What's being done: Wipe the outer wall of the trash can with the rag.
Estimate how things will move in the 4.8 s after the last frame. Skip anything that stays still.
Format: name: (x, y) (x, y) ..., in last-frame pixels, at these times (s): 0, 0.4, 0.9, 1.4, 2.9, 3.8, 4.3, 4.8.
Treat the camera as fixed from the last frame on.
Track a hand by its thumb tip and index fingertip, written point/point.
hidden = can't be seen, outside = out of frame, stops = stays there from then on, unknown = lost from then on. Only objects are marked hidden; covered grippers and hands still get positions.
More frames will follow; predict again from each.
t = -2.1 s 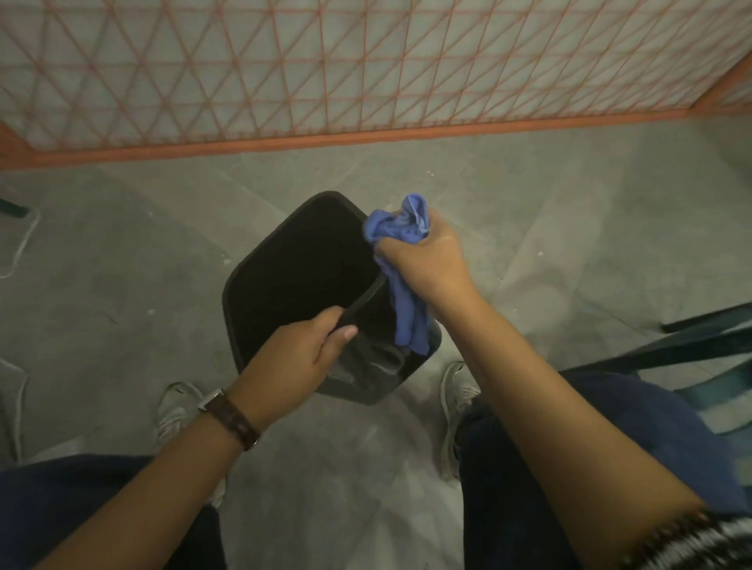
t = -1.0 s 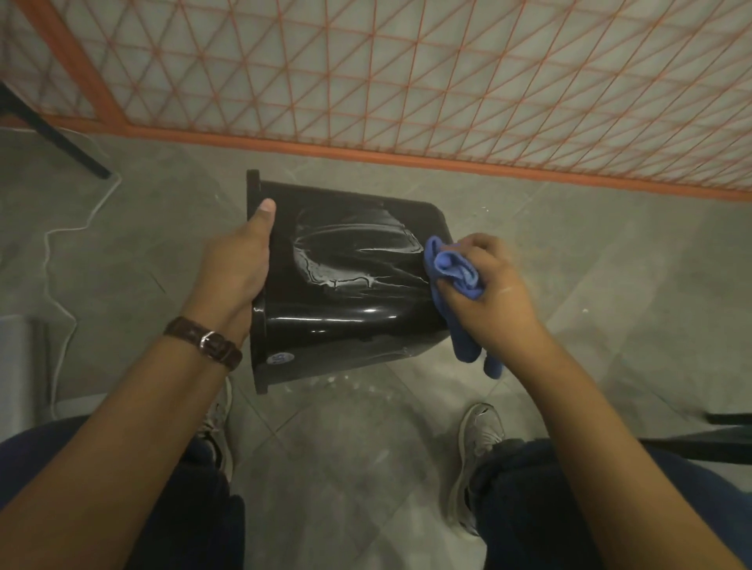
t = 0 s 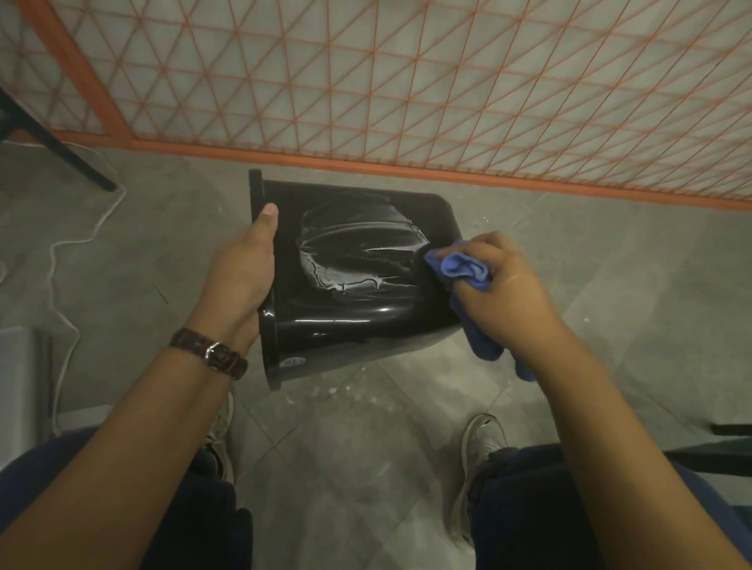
black plastic trash can: (356, 277) (355, 282) (351, 281) (351, 288) (360, 285) (360, 286) (360, 287) (372, 298)
blue rag: (469, 290) (454, 290) (429, 303) (437, 316) (398, 319) (396, 325) (394, 318) (387, 311)
left hand: (276, 199)/(285, 221) (276, 202)/(295, 233) (284, 203)/(294, 235) (283, 214)/(300, 242) (285, 219)/(302, 245) (294, 223)/(309, 265) (294, 224)/(309, 262) (301, 228)/(321, 261)
right hand: (448, 273)/(431, 251) (437, 276)/(416, 257) (420, 300)/(397, 269) (412, 300)/(397, 288) (381, 312)/(362, 289) (376, 312)/(363, 295) (377, 308)/(367, 299) (370, 312)/(362, 286)

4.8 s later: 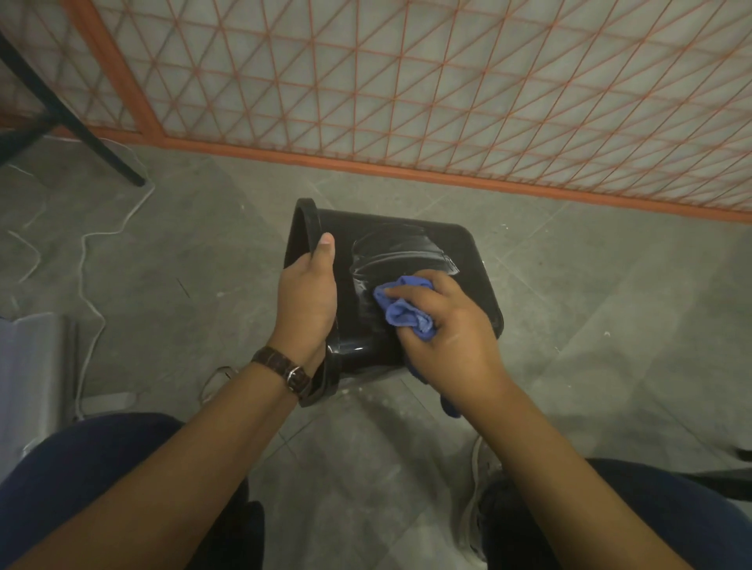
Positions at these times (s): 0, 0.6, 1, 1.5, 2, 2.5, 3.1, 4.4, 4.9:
black plastic trash can: (394, 300) (390, 292) (392, 290) (397, 305) (391, 284) (419, 303) (412, 273) (421, 283) (425, 286)
blue rag: (409, 314) (382, 328) (470, 313) (377, 342) (462, 315) (490, 279) (480, 265) (467, 280) (469, 282)
left hand: (327, 228)/(345, 260) (329, 230)/(343, 267) (331, 223)/(346, 253) (330, 239)/(343, 266) (331, 211)/(334, 255) (366, 233)/(360, 269) (371, 206)/(358, 249) (370, 210)/(346, 253) (372, 221)/(376, 251)
right hand: (392, 314)/(385, 287) (381, 339)/(352, 314) (455, 296)/(447, 270) (364, 340)/(341, 317) (453, 289)/(444, 286) (482, 250)/(502, 204) (482, 232)/(503, 184) (473, 249)/(456, 222) (486, 251)/(472, 228)

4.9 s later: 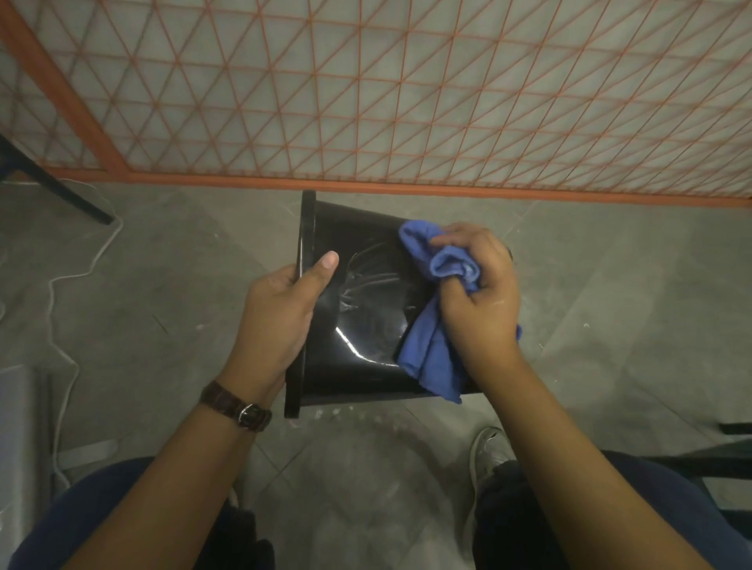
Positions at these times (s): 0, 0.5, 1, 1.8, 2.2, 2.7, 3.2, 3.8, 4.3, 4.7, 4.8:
black plastic trash can: (394, 308) (404, 314) (394, 313) (396, 307) (404, 324) (405, 319) (361, 326) (355, 297) (367, 304) (388, 330) (381, 327)
blue rag: (437, 300) (433, 299) (407, 302) (431, 300) (386, 327) (385, 385) (519, 272) (424, 271) (475, 293) (435, 287) (425, 286)
left hand: (335, 251)/(343, 278) (359, 252)/(340, 288) (350, 254)/(346, 285) (348, 248)/(332, 289) (347, 267)/(357, 284) (337, 249)/(331, 292) (325, 270)/(315, 308) (314, 242)/(306, 282) (371, 282)/(351, 311) (415, 325)/(373, 359) (413, 330)/(370, 360)
right hand: (450, 267)/(433, 248) (444, 271)/(432, 235) (416, 289)/(404, 235) (447, 274)/(437, 246) (369, 308)/(356, 262) (379, 383)/(357, 369) (563, 242)/(543, 242) (401, 280)/(421, 230) (485, 254)/(500, 237) (440, 245)/(441, 232) (435, 235)/(434, 223)

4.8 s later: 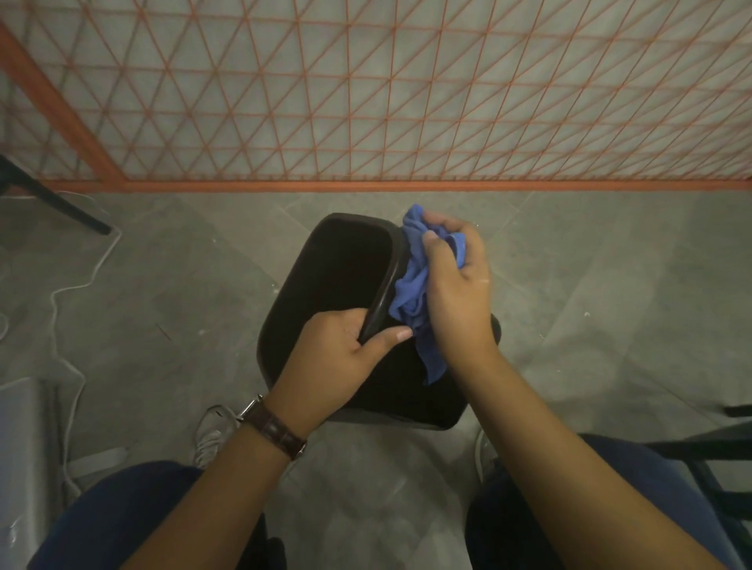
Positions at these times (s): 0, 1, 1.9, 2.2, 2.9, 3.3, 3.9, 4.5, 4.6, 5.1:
black plastic trash can: (376, 324) (404, 342) (375, 306) (344, 299) (345, 317) (373, 316) (357, 309) (328, 289) (327, 291) (321, 287)
blue rag: (417, 282) (394, 295) (344, 320) (418, 284) (494, 340) (504, 308) (518, 302) (423, 266) (420, 273) (414, 290)
left hand: (407, 326)/(366, 357) (401, 305)/(376, 310) (313, 239)/(308, 288) (290, 213)/(272, 237) (246, 213)/(283, 233) (302, 244)/(336, 268) (282, 245)/(320, 260) (243, 219)/(274, 236) stops
right hand: (425, 231)/(424, 220) (400, 290)/(392, 240) (331, 341)/(319, 297) (414, 300)/(399, 273) (497, 314)/(466, 265) (519, 260)/(496, 257) (531, 260)/(499, 279) (414, 274)/(411, 247) (403, 282)/(410, 252) (413, 297)/(398, 271)

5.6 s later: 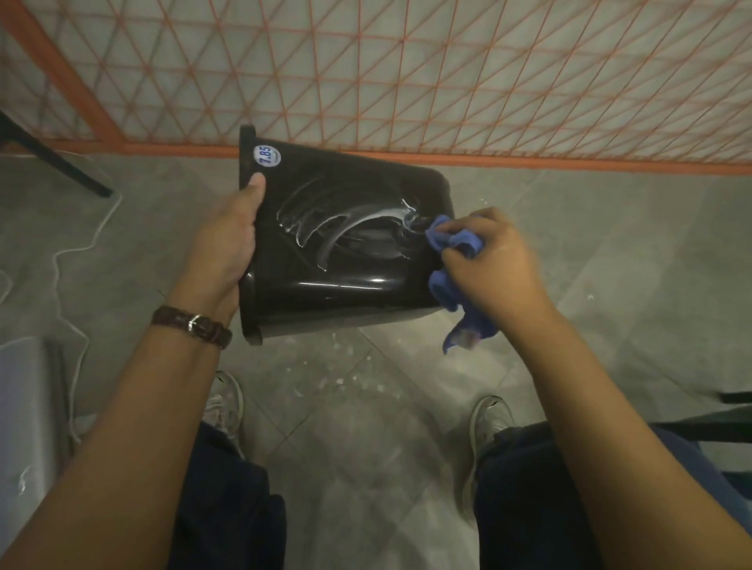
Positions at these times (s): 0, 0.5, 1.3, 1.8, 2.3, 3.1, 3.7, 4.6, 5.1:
black plastic trash can: (343, 239) (348, 238) (353, 246) (351, 248) (370, 248) (357, 252) (364, 261) (368, 264) (373, 269)
blue rag: (456, 270) (421, 252) (410, 255) (401, 286) (435, 280) (412, 280) (369, 286) (388, 297) (408, 292)
left hand: (265, 176)/(294, 186) (278, 171)/(301, 187) (295, 182)/(315, 201) (293, 187)/(314, 202) (305, 190)/(326, 201) (305, 193)/(327, 213) (317, 204)/(336, 230) (311, 202)/(332, 224) (311, 198)/(324, 231)
right hand: (449, 247)/(432, 226) (414, 255)/(399, 227) (403, 271)/(392, 235) (392, 279)/(371, 263) (417, 257)/(402, 252) (397, 263)/(376, 256) (363, 285)/(340, 269) (379, 293)/(352, 289) (396, 292)/(373, 290)

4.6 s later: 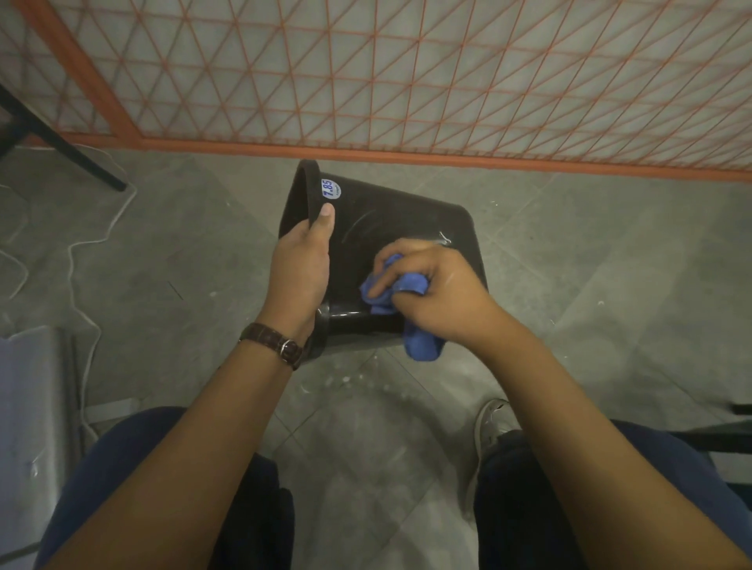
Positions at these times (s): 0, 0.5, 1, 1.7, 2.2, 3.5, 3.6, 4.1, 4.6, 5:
black plastic trash can: (383, 262) (388, 268) (363, 247) (398, 248) (399, 255) (416, 273) (414, 279) (399, 278) (390, 274) (389, 287)
blue rag: (403, 296) (424, 291) (516, 259) (465, 224) (433, 235) (474, 251) (470, 253) (391, 266) (446, 286) (472, 286)
left hand: (329, 199)/(349, 222) (329, 195)/(340, 229) (305, 185)/(316, 198) (353, 207)/(363, 209) (348, 210)/(359, 214) (387, 226)/(392, 243) (393, 235)/(399, 251) (366, 213)/(371, 239) (342, 202)/(336, 233) (427, 290)/(411, 273)
right hand: (394, 291)/(367, 286) (411, 291)/(388, 288) (531, 205)/(530, 206) (453, 255)/(465, 188) (427, 267)/(427, 200) (466, 256)/(477, 205) (463, 252)/(473, 205) (383, 279)/(349, 230) (451, 294)/(422, 257) (472, 263)/(480, 229)

